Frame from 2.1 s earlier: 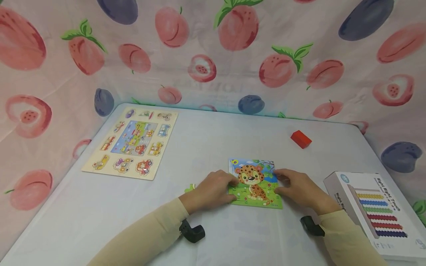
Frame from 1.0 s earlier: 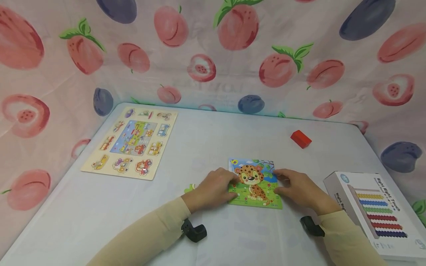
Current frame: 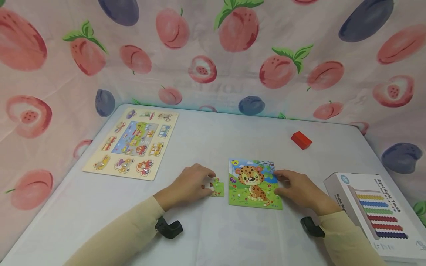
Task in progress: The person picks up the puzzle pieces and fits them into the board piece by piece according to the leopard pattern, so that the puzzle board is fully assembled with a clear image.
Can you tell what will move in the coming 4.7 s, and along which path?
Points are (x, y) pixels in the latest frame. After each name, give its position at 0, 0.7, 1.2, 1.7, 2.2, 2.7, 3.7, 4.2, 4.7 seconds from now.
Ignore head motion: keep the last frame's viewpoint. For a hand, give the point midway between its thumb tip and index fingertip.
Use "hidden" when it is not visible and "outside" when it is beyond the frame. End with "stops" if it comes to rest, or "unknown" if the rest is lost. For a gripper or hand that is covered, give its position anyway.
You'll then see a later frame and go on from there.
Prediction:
jigsaw piece with leopard paws: (194, 189) (194, 189) (194, 189) (197, 191) (198, 191) (199, 191) (230, 191) (239, 191) (247, 190)
left hand: (215, 185) (203, 189) (196, 190) (195, 190) (194, 190) (195, 190) (226, 191) (234, 192) (242, 191)

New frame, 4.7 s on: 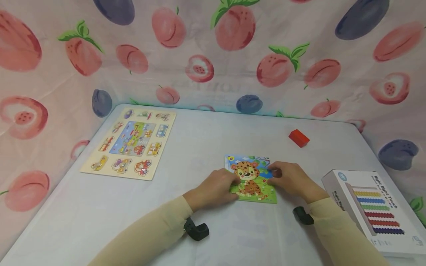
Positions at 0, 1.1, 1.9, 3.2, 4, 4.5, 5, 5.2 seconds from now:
left hand: (240, 189) (248, 188) (250, 189) (230, 185) (215, 185) stops

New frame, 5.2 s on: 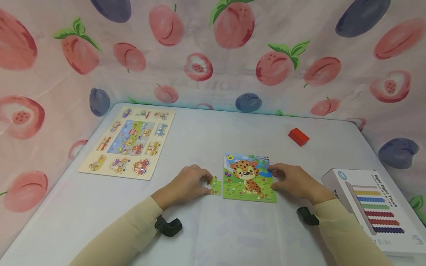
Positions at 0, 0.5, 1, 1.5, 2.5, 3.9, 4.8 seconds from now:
green corner jigsaw piece: (215, 187) (215, 183) (226, 182) (240, 184) (255, 185) (265, 191) (265, 192)
left hand: (213, 186) (212, 182) (223, 181) (237, 184) (256, 189) (263, 189) (263, 189)

